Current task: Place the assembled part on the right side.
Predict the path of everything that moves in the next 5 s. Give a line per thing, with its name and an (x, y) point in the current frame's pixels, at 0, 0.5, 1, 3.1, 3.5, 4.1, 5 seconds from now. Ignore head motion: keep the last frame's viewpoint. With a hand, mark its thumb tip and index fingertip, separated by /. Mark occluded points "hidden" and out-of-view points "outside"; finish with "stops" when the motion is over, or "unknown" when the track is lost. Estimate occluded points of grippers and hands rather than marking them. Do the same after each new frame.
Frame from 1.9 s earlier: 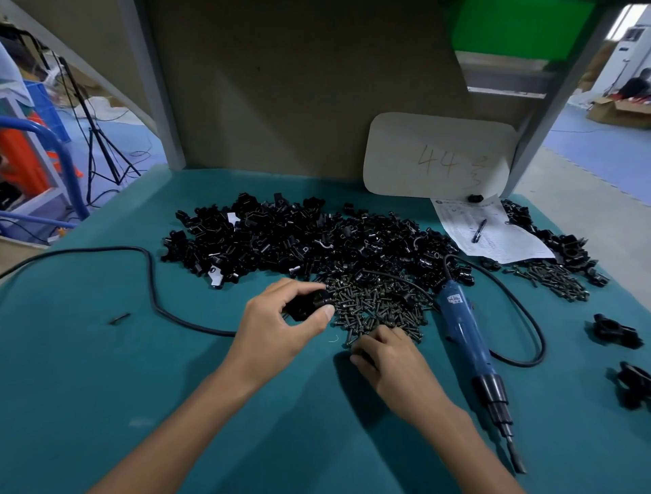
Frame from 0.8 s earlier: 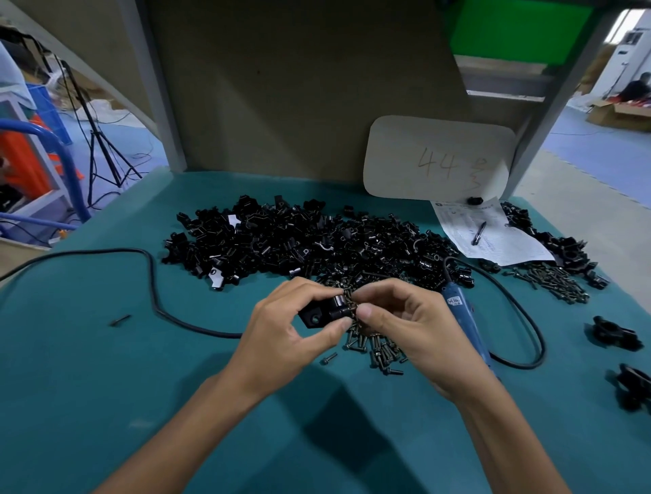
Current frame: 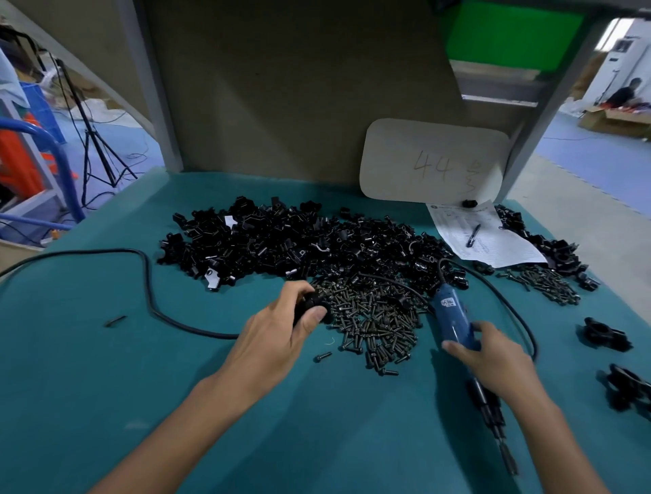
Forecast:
blue electric screwdriver: (468, 351) (479, 302) (474, 285) hidden hidden (454, 307) (451, 362)
black plastic clamp assembly: (313, 308) (333, 314) (329, 312) (336, 337) (336, 338) (335, 344) (379, 321)
left hand: (323, 308)/(316, 299) (352, 319)/(348, 308) (344, 319)/(340, 301) (351, 339)/(324, 330) (350, 339)/(323, 332) (348, 348)/(323, 343) (388, 337)/(372, 317)
right hand: (446, 342)/(475, 328) (512, 250)/(491, 272) (509, 237)/(489, 259) unknown

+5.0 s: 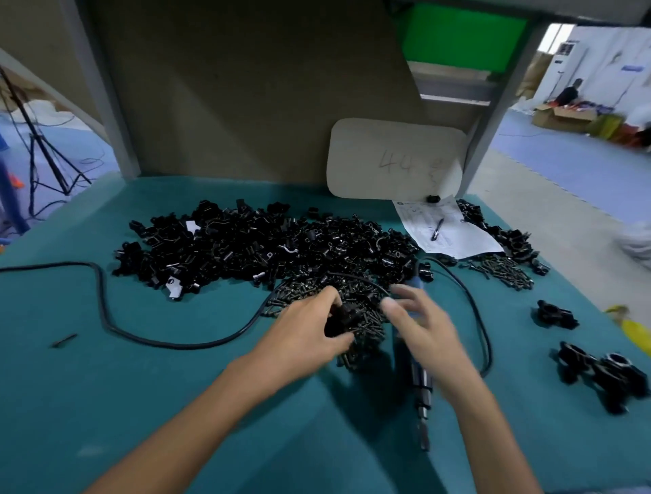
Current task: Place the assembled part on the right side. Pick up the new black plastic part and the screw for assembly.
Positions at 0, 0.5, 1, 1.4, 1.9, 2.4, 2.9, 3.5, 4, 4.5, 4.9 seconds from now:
black plastic clamp assembly: (343, 319) (545, 319) (560, 325) (538, 311) stops
black plastic clamp part: hidden hidden hidden hidden (190, 278) (202, 265) (265, 307) (292, 320) (303, 318) (315, 315) (321, 315)
small black plastic clamp half: hidden hidden hidden hidden hidden hidden (316, 327) (329, 317) (327, 303) (328, 304) (332, 304)
left hand: (355, 334)/(338, 315) (295, 307)/(300, 297) (237, 303)/(240, 303) (218, 285)/(211, 268) (204, 280)/(195, 269) (224, 252)/(218, 263) (269, 291)/(281, 295) (311, 326)/(312, 307) (325, 324)/(322, 292) (335, 322)/(338, 285) (340, 323)/(343, 302)
right hand: (380, 302)/(386, 289) (525, 320)/(547, 318) (548, 325)/(573, 337) (379, 262)/(380, 253) (330, 276)/(331, 273) (344, 256)/(335, 273) (314, 305)/(298, 318) (331, 315)/(323, 307) (333, 305)/(325, 297) (338, 309)/(332, 306) (341, 312)/(336, 311)

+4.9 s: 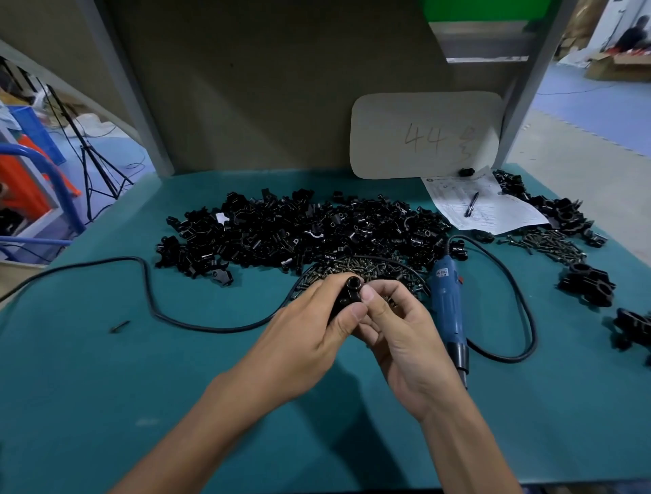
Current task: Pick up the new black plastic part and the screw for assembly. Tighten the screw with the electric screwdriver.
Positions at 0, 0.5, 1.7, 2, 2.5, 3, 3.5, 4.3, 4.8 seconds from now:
blue electric screwdriver: (452, 326) (452, 326) (452, 326) (452, 326) (452, 326) (453, 329) (442, 287) (427, 278) (425, 279)
black plastic clamp part: (344, 296) (309, 291) (322, 295) (327, 295) (332, 298) (331, 323) (338, 315) stops
dark metal screw: (324, 341) (324, 341) (338, 288) hidden hidden hidden hidden hidden hidden
left hand: (363, 303)/(366, 282) (316, 296)/(316, 291) (331, 304)/(331, 283) (337, 303)/(336, 282) (342, 306)/(341, 288) (341, 326)/(336, 307) (346, 317)/(340, 300) (345, 311)/(338, 299) (344, 312)/(337, 304)
right hand: (363, 293)/(359, 292) (334, 331)/(331, 321) (344, 292)/(336, 288) (343, 285)/(349, 311) (344, 288)/(364, 315) (430, 308)/(470, 278) (457, 246)/(456, 259) (449, 250)/(442, 259) (447, 251)/(425, 260)

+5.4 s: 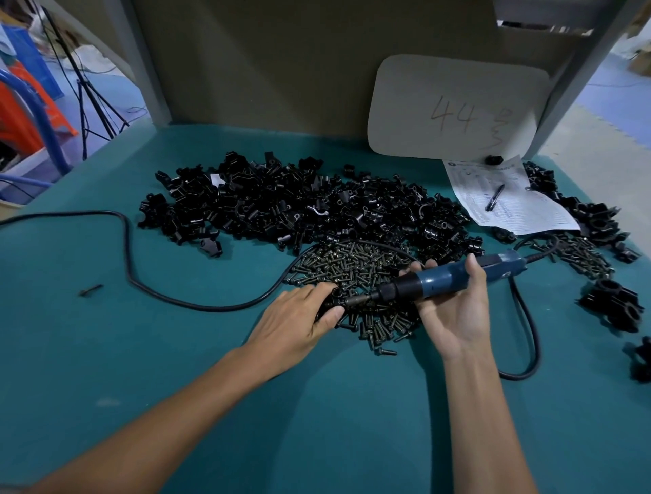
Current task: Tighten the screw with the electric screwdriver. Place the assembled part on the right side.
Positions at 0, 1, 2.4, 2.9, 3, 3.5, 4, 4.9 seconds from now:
blue electric screwdriver: (437, 281) (435, 279) (459, 270) (483, 329) stops
black plastic clamp part: (332, 303) (329, 304) (321, 302) (308, 289) (306, 288) (303, 290) (306, 293) (312, 298)
left hand: (341, 304)/(336, 290) (342, 309)/(334, 296) (342, 309)/(330, 302) (335, 302)/(315, 273) (334, 296)/(314, 273) (331, 294)/(317, 262) (329, 295)/(325, 273) (332, 298)/(333, 278)
right hand: (465, 252)/(446, 257) (463, 250)/(438, 253) (494, 246)/(468, 250) (463, 296)/(503, 286) (440, 285)/(458, 264) (383, 289)/(373, 286) (333, 284)/(317, 274) (326, 278)/(337, 298)

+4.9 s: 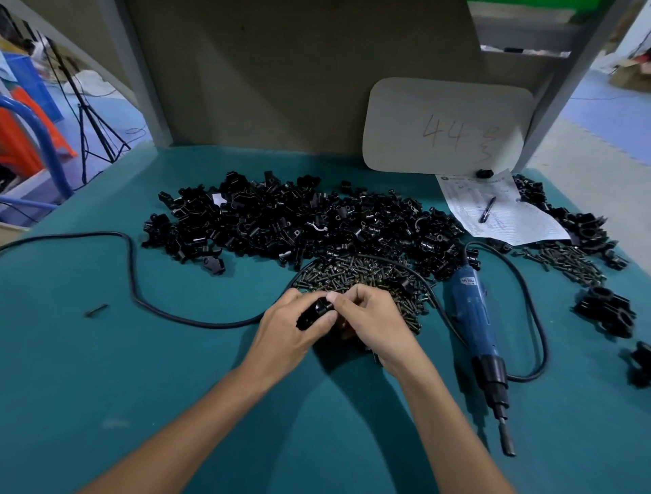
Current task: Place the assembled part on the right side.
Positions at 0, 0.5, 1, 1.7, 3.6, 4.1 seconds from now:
blue electric screwdriver: (481, 341) (481, 341) (481, 341) (481, 341) (440, 303) (433, 304)
black plastic clamp part: (314, 313) (303, 304) (311, 307) (319, 311) (332, 333) (333, 336)
dark metal screw: hidden hidden (352, 292) (333, 300) (345, 328) (345, 333)
left hand: (334, 312)/(334, 292) (321, 298)/(321, 291) (327, 307)/(325, 294) (333, 311)/(333, 287) (347, 334)/(334, 320) (348, 338)/(329, 331)
right hand: (328, 292)/(339, 311) (335, 324)/(338, 303) (359, 282)/(352, 285) (337, 296)/(326, 292) (457, 277)/(458, 278) (467, 272)/(440, 282)

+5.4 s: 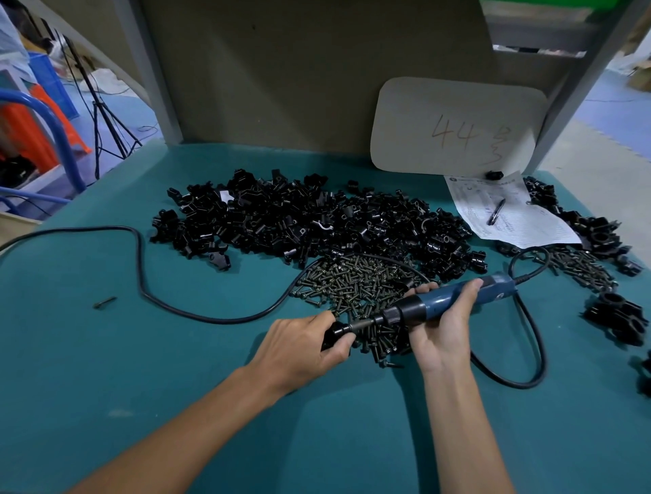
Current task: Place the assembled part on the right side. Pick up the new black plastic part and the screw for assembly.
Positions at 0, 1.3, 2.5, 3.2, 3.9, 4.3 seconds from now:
blue electric screwdriver: (433, 304) (483, 308) (457, 350) stops
black plastic clamp part: (335, 334) (315, 336) outside (615, 302) (628, 309) (628, 309)
left hand: (350, 335)/(326, 338) (336, 323)/(319, 331) (334, 314)/(323, 285) (318, 301)/(315, 290) (279, 255)/(299, 215) (288, 233)/(285, 228)
right hand: (473, 276)/(440, 281) (468, 267)/(472, 279) outside (581, 306)/(587, 291) (370, 248)/(349, 224) (366, 247)/(360, 223)

